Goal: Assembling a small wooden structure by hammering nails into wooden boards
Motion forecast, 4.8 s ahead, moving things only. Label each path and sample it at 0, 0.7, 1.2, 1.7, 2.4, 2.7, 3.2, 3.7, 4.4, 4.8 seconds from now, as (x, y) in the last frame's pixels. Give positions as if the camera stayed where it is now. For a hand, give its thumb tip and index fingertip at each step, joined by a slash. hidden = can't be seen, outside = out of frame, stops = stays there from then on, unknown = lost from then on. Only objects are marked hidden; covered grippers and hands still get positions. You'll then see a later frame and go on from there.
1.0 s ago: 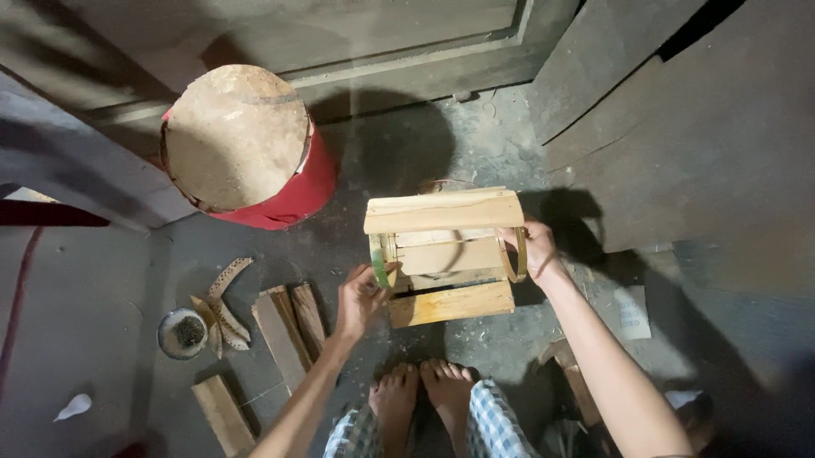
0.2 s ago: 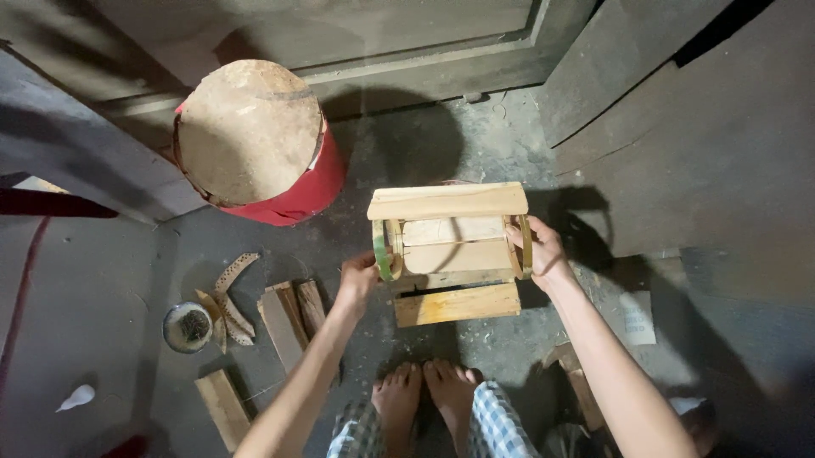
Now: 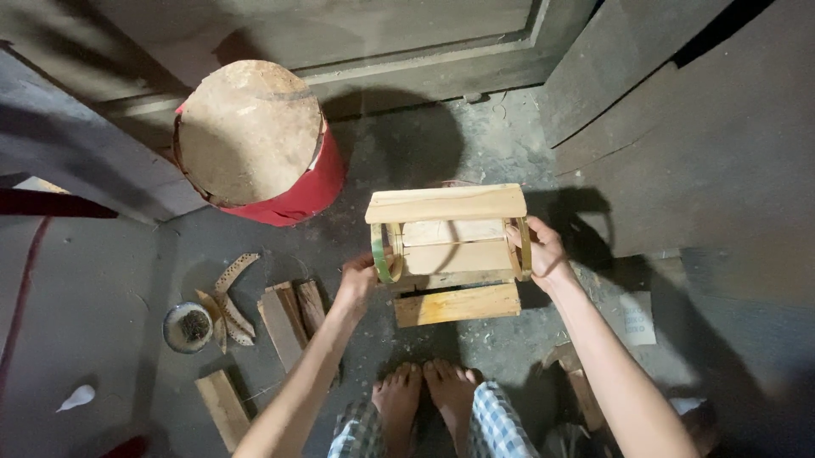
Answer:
wooden slat structure with bamboo hoops: (448, 232) (454, 232) (455, 235) (450, 236) (461, 237) (458, 238) (457, 238) (460, 229) stops
right hand: (505, 230)/(512, 221) (512, 227)/(513, 222) (508, 232)/(516, 217) (502, 233)/(512, 212) (500, 233)/(510, 213) (494, 232)/(506, 212) (496, 233)/(506, 217) (499, 225)/(506, 214) (498, 212)/(506, 202) (499, 212)/(504, 201)

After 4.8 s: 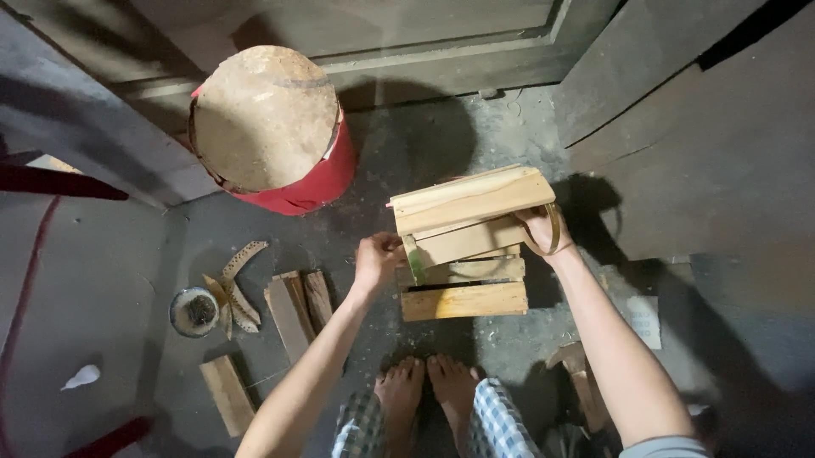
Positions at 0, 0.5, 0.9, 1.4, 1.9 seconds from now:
wooden slat structure with bamboo hoops: (472, 219) (473, 219) (463, 204) (465, 209) (470, 210)
right hand: (509, 208)/(515, 197) (509, 204)/(515, 196) (528, 201)/(531, 191) (489, 288)/(483, 266) (436, 280)/(423, 253)

